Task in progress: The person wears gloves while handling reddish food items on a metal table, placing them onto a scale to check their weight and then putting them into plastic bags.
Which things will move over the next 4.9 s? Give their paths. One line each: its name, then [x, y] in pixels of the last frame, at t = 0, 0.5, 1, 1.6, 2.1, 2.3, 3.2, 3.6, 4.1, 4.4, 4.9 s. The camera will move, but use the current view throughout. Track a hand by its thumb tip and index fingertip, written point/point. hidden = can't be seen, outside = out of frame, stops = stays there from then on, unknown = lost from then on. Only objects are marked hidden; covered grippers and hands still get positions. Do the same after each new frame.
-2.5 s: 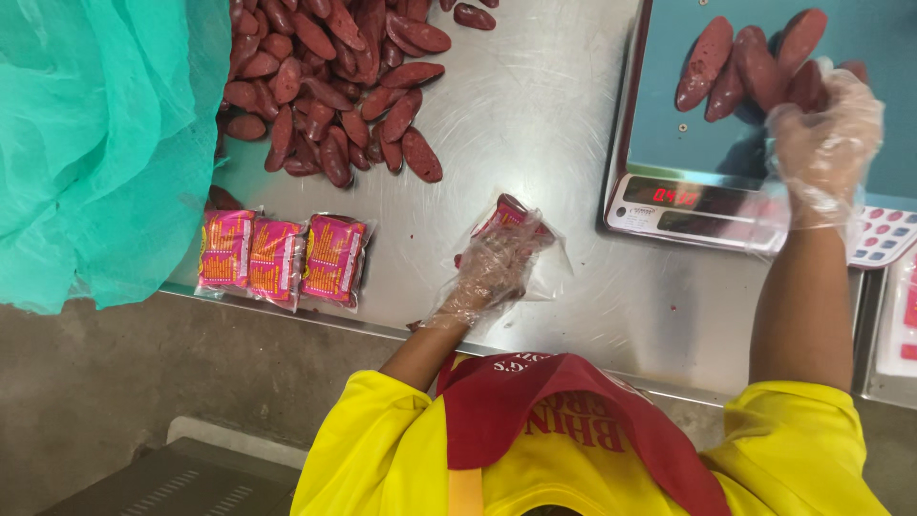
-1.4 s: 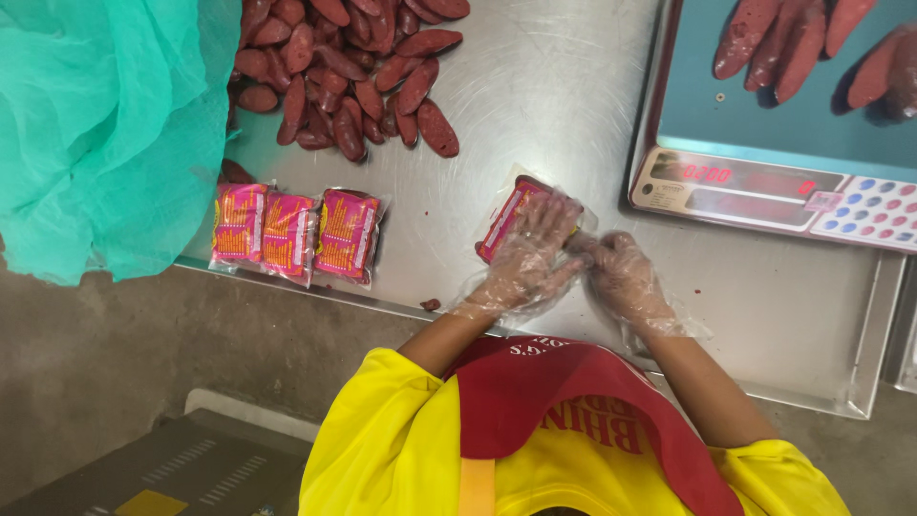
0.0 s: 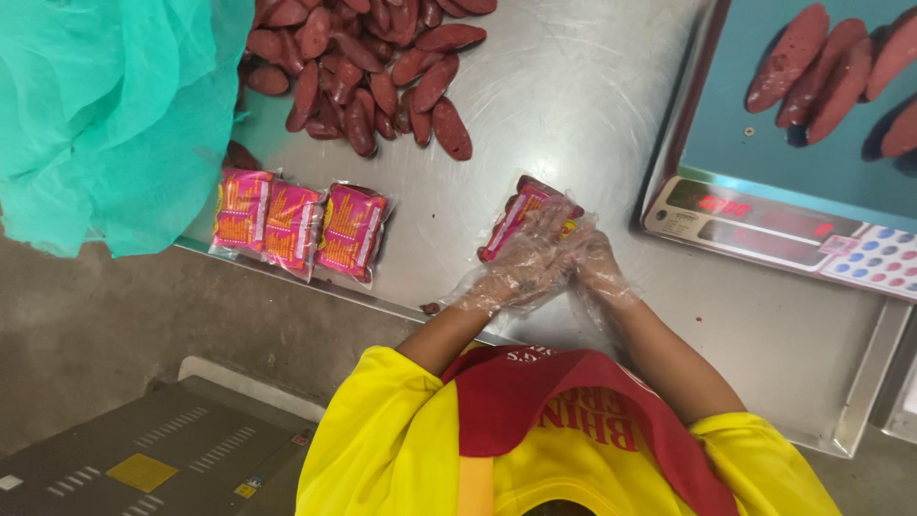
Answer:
red sausage slice: [903, 129] [903, 129] [903, 129] [903, 129] [903, 129] [903, 129] [903, 129] [887, 135] [596, 271] hidden hidden
red sausage slice: outside outside outside outside outside [754, 216] hidden hidden hidden hidden hidden
left hand: [574, 261]/[589, 222] [564, 251]/[537, 203] [563, 253]/[535, 204] [565, 261]/[572, 218] [566, 265]/[556, 211] [563, 247]/[557, 204] [563, 272]/[570, 225] [589, 257]/[578, 212] [582, 257]/[586, 221] [578, 260]/[582, 223] [585, 264]/[572, 225]

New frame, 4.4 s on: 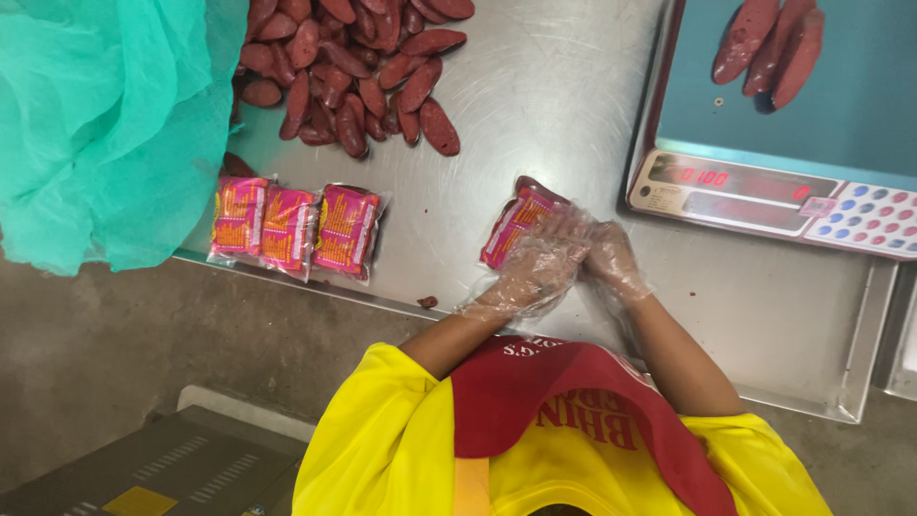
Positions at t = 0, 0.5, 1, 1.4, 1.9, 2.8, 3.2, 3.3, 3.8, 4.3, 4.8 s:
red sausage slice: [745, 37] [745, 37] [745, 37] [745, 37] [745, 37] [745, 37] [745, 37] [745, 37] [699, 26] [582, 284] hidden
red sausage slice: [777, 47] [777, 47] [777, 47] [777, 47] [796, 13] [608, 285] hidden hidden hidden hidden hidden
red sausage slice: [798, 59] [820, 48] [595, 263] hidden hidden hidden hidden hidden hidden hidden hidden
left hand: [580, 253]/[583, 217] [587, 255]/[572, 218] [585, 252]/[582, 208] [584, 252]/[586, 212] [574, 245]/[547, 202] [578, 252]/[576, 211] [577, 267]/[587, 226] [579, 268]/[589, 230] [569, 309]/[568, 263] [574, 271]/[570, 222] [569, 287]/[580, 241]
right hand: [584, 235]/[574, 243] [818, 70]/[828, 72] [598, 284]/[595, 259] [581, 216]/[564, 214] [759, 43]/[785, 48] [632, 267]/[625, 272] [577, 242]/[564, 242] [587, 257]/[582, 255] [712, 61]/[742, 47] [600, 297]/[591, 264] [573, 262]/[566, 257]

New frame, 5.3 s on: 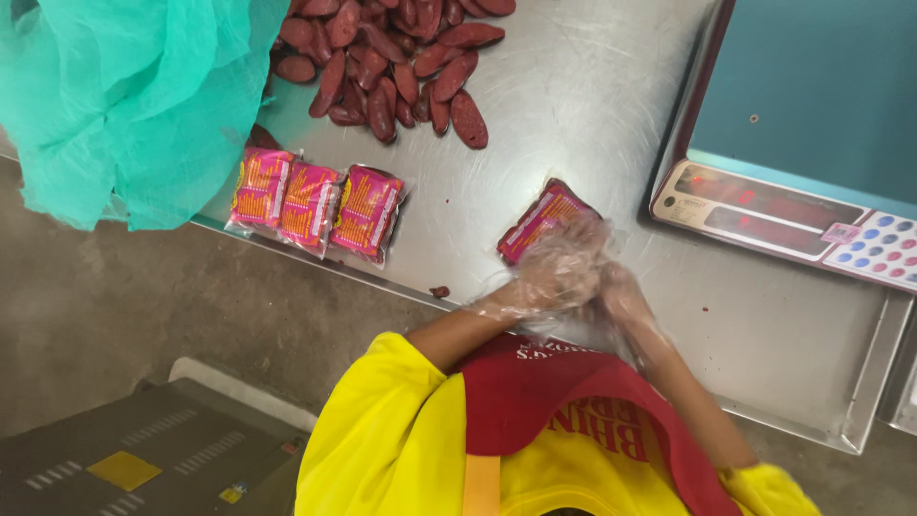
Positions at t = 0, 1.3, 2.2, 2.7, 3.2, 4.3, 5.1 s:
pink printed plastic bag: [550, 229] [582, 255] [557, 251] [352, 195] [240, 186] [233, 196] [233, 196]
red sausage slice: [468, 119] [468, 119] [468, 119] [448, 100] [463, 88] hidden hidden
red sausage slice: hidden hidden hidden hidden hidden [497, 185] [747, 106]
left hand: [602, 280]/[616, 230] [569, 265]/[575, 242] [568, 264]/[582, 234] [381, 208]/[396, 197] [277, 149]/[226, 124] [512, 177]/[516, 182] [772, 123]/[774, 53]
right hand: [590, 277]/[576, 260] [579, 274]/[593, 240] [607, 224]/[602, 231] [443, 130]/[451, 114] [460, 128]/[445, 101] [502, 189]/[491, 170] [534, 290]/[526, 251]

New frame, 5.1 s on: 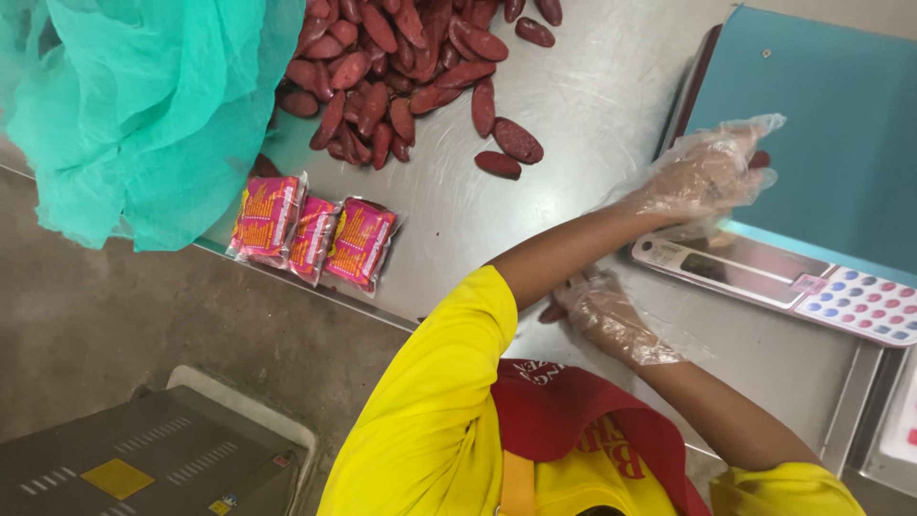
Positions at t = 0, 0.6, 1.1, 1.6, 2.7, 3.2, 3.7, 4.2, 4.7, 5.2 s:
red sausage slice: [755, 162] [796, 137] [796, 137] [796, 137] [796, 137] [796, 137] [796, 137] [796, 137] hidden hidden
handful of red sausage slices: [517, 140] [517, 140] [517, 140] [530, 77] [442, 5] [460, 41] [473, 72] outside [871, 86] [871, 86]
red sausage slice: hidden hidden hidden hidden hidden hidden hidden hidden [682, 32] outside
left hand: [775, 176]/[776, 113] [475, 181]/[475, 175] [470, 113]/[477, 95] [487, 154]/[487, 133] [403, 131]/[406, 107] [325, 31]/[326, 18] [334, 57]/[333, 51] [359, 114]/[347, 114] [675, 92]/[668, 61] [860, 8]/outside
right hand: [550, 316]/[543, 278] [814, 224]/[818, 211] [644, 134]/[658, 108] [549, 96]/[573, 91] [482, 79]/[486, 25] [502, 103]/[492, 74] [513, 117]/[522, 76] [629, 58]/[677, 14] [906, 103]/[906, 101] outside

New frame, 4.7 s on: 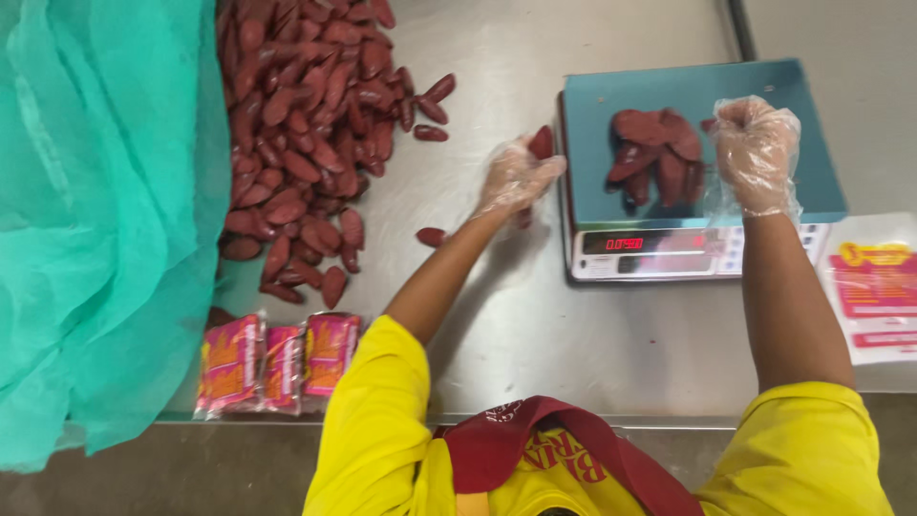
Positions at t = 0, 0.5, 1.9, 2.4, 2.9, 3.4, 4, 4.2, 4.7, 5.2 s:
pink printed plastic bag: [874, 284] [874, 284] [874, 284] [874, 284] [874, 284] [870, 261] [720, 327] [637, 315] [396, 272] [438, 288]
red sausage slice: [433, 236] [433, 236] [413, 200] [420, 192] [364, 222] stops
red sausage slice: [540, 143] [672, 75] [666, 87] [666, 87] [666, 87] [666, 87] [666, 87] [666, 87] hidden hidden
red sausage slice: hidden hidden [495, 232] [457, 278] [339, 201] [391, 195] stops
left hand: [558, 169]/[543, 148] [654, 78]/[625, 69] [439, 217]/[428, 198] [446, 219]/[445, 215] [391, 214]/[394, 196] [574, 257]/[577, 247] [609, 293]/[618, 294] [541, 278]/[598, 296] [421, 273]/[421, 274] [509, 310]/[497, 278]
right hand: [719, 125]/[719, 123] [825, 198]/[828, 185] [509, 233]/[524, 211] [513, 325]/[526, 333] [818, 282]/[825, 265] [791, 282]/[820, 257] [745, 302]/[739, 299] [672, 287]/[669, 289] [615, 139]/[639, 131] [586, 192]/[586, 185]

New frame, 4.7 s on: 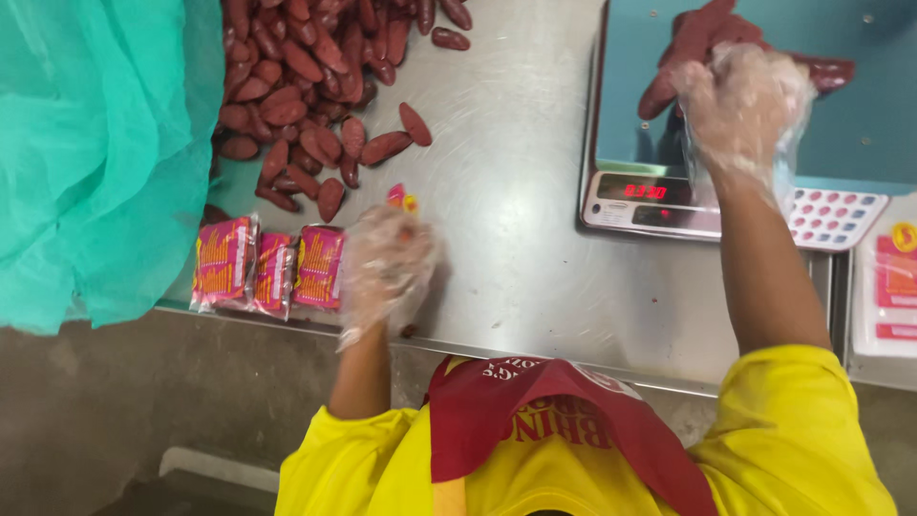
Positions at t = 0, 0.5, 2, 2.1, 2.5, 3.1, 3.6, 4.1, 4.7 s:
pink printed plastic bag: [398, 222] [444, 245] [477, 245] [480, 245] [470, 250] [473, 249] [468, 253] [469, 254] [473, 247]
dark red sausage slice: [825, 70] [825, 70] [825, 70] [825, 70] [758, 54] [765, 67] [772, 82] stops
left hand: [432, 219]/[432, 220] [523, 272]/[515, 234] [504, 270]/[513, 247] [507, 278]/[517, 257] [530, 291]/[518, 241] [533, 272]/[534, 236] [522, 269]/[526, 238] [531, 282]/[526, 241] [533, 272]/[539, 239]
right hand: [689, 85]/[723, 78] [637, 152]/[639, 142] [583, 237]/[567, 229] [665, 155]/[653, 139] [742, 85]/[753, 67] [528, 265]/[517, 248] [594, 169]/[588, 167] [722, 116]/[715, 97] [535, 242]/[522, 254]

